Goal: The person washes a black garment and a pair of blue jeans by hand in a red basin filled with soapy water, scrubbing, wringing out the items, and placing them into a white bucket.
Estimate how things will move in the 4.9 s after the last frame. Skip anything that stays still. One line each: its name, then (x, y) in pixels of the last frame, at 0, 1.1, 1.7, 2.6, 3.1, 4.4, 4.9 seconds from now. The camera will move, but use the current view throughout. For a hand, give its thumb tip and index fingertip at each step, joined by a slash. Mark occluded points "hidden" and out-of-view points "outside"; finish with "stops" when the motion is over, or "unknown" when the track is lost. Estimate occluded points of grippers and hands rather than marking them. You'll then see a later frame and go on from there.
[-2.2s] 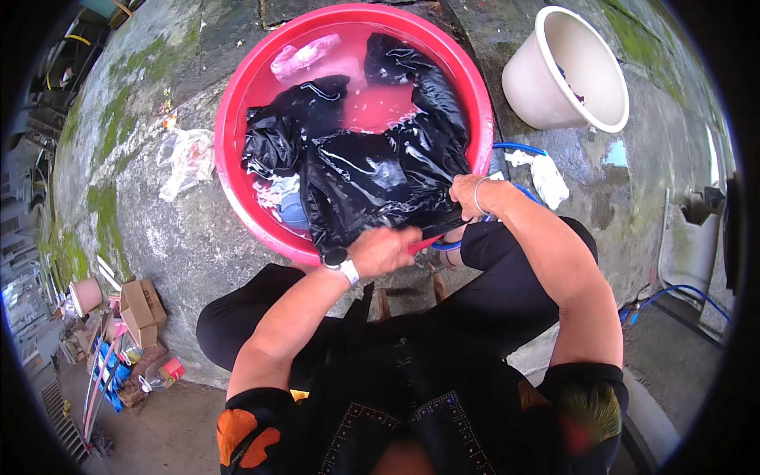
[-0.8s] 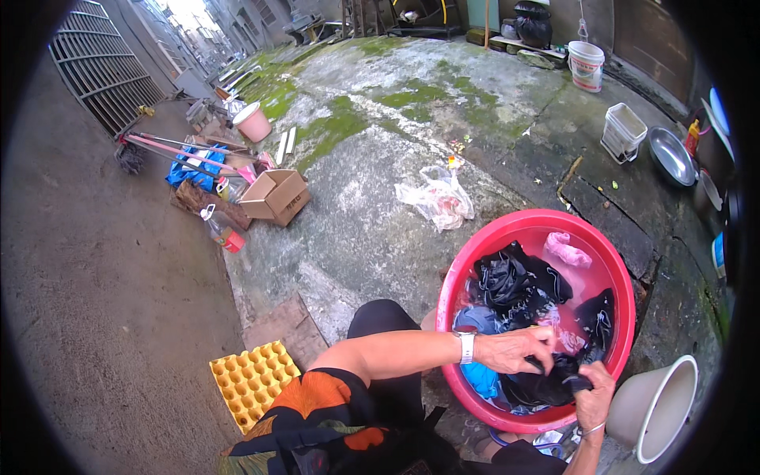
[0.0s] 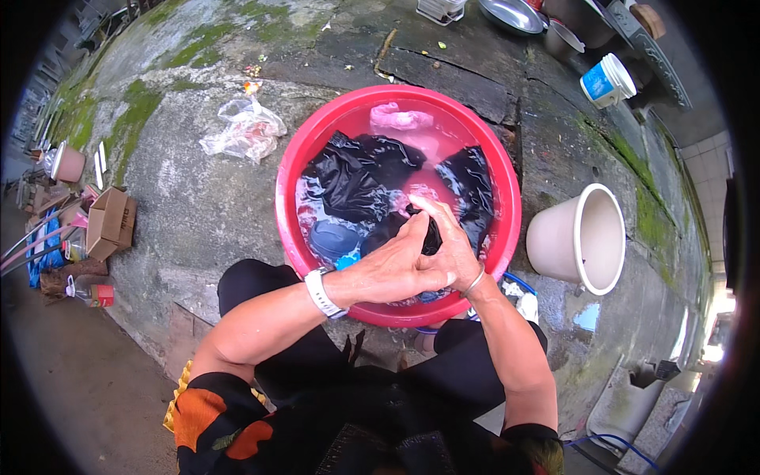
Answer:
black trousers with small white logo: (425, 232) (435, 170) (418, 209) (534, 81) (538, 103) hidden hidden
left hand: (446, 279)/(428, 208) (361, 179)/(359, 168) (371, 222)/(373, 191) (361, 215)/(363, 191) (349, 210)/(351, 183) (402, 221)/(384, 143) (455, 243)/(427, 175)
right hand: (404, 261)/(414, 199) (498, 162)/(501, 155) (413, 239)/(414, 234) unknown

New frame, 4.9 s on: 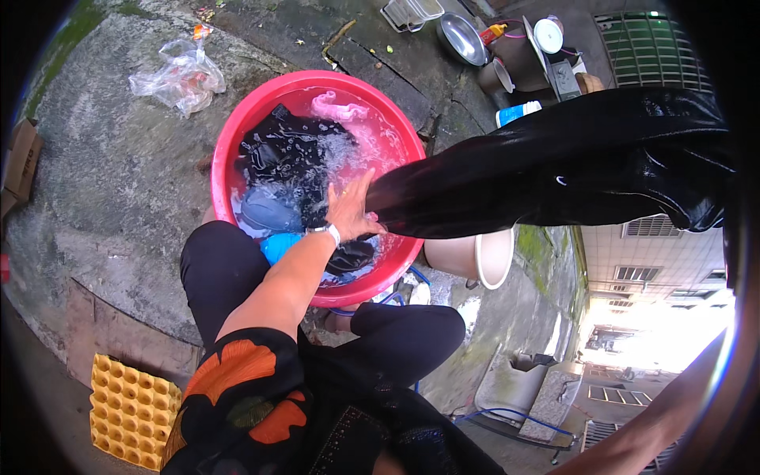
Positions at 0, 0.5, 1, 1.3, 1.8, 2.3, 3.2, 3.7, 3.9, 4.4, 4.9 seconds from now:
black trousers with small white logo: hidden (508, 150) (407, 160) (378, 195) (388, 218) (420, 230) (382, 222) (416, 230) (400, 212) (377, 224) (394, 227)
left hand: (383, 232)/(370, 169) (345, 212)/(348, 218) (422, 184)/(440, 196) (389, 173)/(424, 188) (422, 221)/(425, 231) (415, 234)/(445, 245) (373, 240)/(394, 237) (378, 261)/(396, 254) (392, 278)/(362, 244) (360, 269)/(355, 226) (366, 270)/(345, 253)

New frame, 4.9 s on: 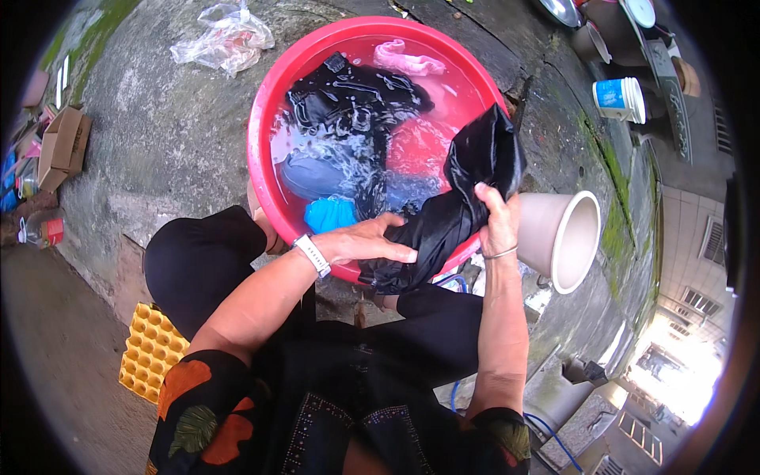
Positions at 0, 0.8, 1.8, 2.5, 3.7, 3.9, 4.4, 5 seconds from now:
black trousers with small white logo: (457, 208) (488, 149) (476, 127) (507, 189) (378, 152) (393, 167) (397, 192) (438, 252)
left hand: (412, 258)/(399, 229) (354, 180)/(385, 200) (361, 83)/(373, 67) (521, 257)/(553, 232) (372, 41)/(376, 51) (406, 88)/(386, 104) (428, 154)/(431, 183) (459, 232)/(452, 260)
right hand: (481, 186)/(490, 165) (452, 162)/(550, 143) (505, 144)/(524, 130) (512, 140)/(492, 126) (425, 128)/(401, 124) (446, 134)/(418, 140) (490, 175)/(459, 159) (504, 187)/(489, 172)

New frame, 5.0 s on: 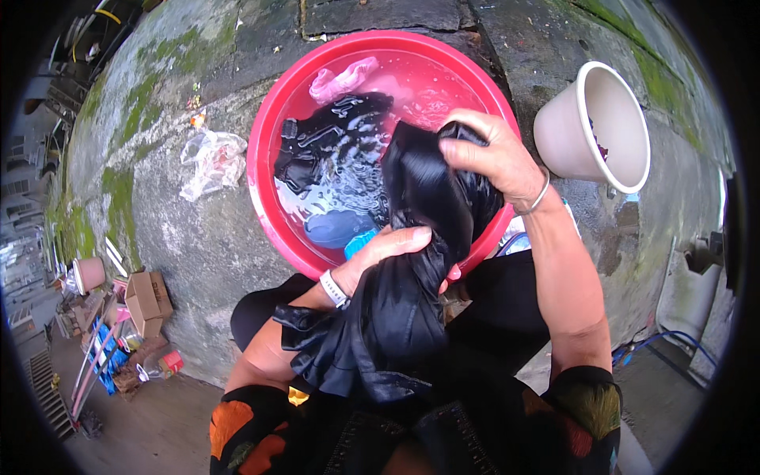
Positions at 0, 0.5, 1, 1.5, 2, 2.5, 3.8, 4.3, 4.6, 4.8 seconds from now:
black trousers with small white logo: (413, 255) (395, 266) (400, 267) (423, 280) (392, 296) (393, 321) (364, 336) (386, 330) (405, 324) (409, 323)
left hand: (423, 225)/(451, 247) (421, 205)/(417, 192) (406, 204)/(487, 228) (440, 214)/(446, 203) (406, 229)/(449, 252) (413, 245)/(442, 226) (378, 260)/(420, 282) (415, 251)/(432, 250) (421, 250)/(433, 251) (422, 251)/(432, 250)
right hand: (434, 152)/(424, 143) (410, 155)/(417, 135) (565, 169)/(443, 84) (417, 163)/(428, 165) (461, 152)/(412, 99) (412, 170)/(413, 183) (427, 171)/(406, 167) (370, 192)/(365, 197) (375, 208)/(373, 211) (378, 209)/(376, 212)

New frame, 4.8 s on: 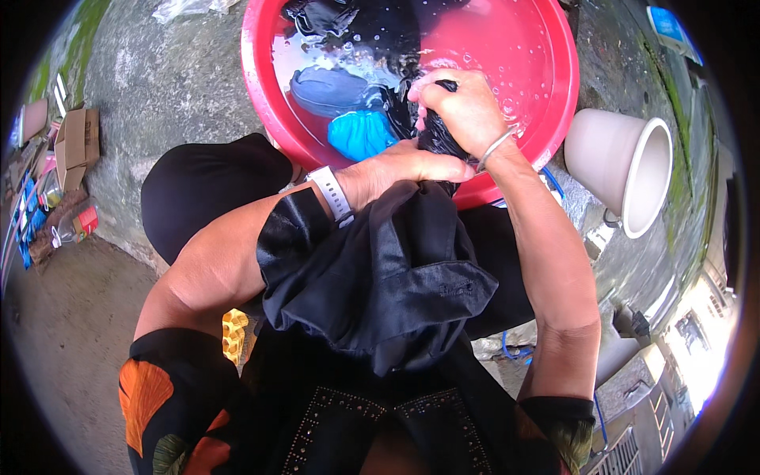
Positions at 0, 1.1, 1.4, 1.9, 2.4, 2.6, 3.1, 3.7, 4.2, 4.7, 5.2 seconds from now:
black trousers with small white logo: (401, 249) (377, 138) (400, 161) (399, 132) (419, 137) (419, 140) (537, 47) (618, 182) (539, 225) (468, 94) (443, 78)
left hand: (472, 171)/(467, 174) (395, 156)/(435, 107) (428, 162)/(445, 157) (442, 124)/(448, 126) (449, 165)/(460, 158) (458, 134)/(469, 140) outside (559, 221)/(618, 155) (500, 273)/(534, 248) (460, 104)/(436, 57) (413, 34)/(434, 40)
right hand: (420, 93)/(412, 95) (363, 228)/(301, 219) (324, 252)/(274, 231) (366, 229)/(323, 203) (354, 211)/(311, 158) (344, 216)/(323, 185) (692, 114)/(696, 91) (658, 156)/(641, 105) (466, 148)/(456, 135) (455, 91)/(447, 85) (425, 150)/(461, 50)

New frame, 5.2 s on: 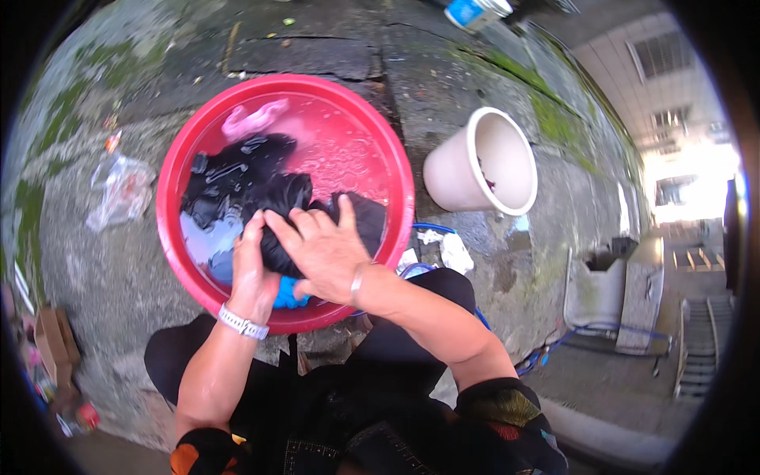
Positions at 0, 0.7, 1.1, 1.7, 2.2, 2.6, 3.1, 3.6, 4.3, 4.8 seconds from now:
black trousers with small white logo: (303, 220) (515, 142) (509, 162) (501, 187) stops
black garment with elastic waistband: (237, 178) (237, 178) (237, 178) (252, 192) (257, 191) (274, 187) (264, 201) (307, 193) (306, 189) (302, 198)
left hand: (257, 213)/(274, 206) (248, 206)/(253, 194) (188, 189)/(191, 178) (135, 192)/(141, 177) (130, 193)/(134, 182) (208, 191)/(210, 189) (228, 236)/(226, 209) (246, 214)/(248, 183) (253, 169)/(246, 164) (272, 161)/(285, 166)
right hand: (298, 281)/(280, 213) (521, 161)/(547, 142) (466, 145)/(464, 132) (316, 267)/(309, 255) (383, 159)/(372, 157) (395, 206)/(388, 204) (260, 182)/(267, 154) (378, 191)/(375, 180) (353, 152)/(360, 147) (311, 162)/(317, 152)

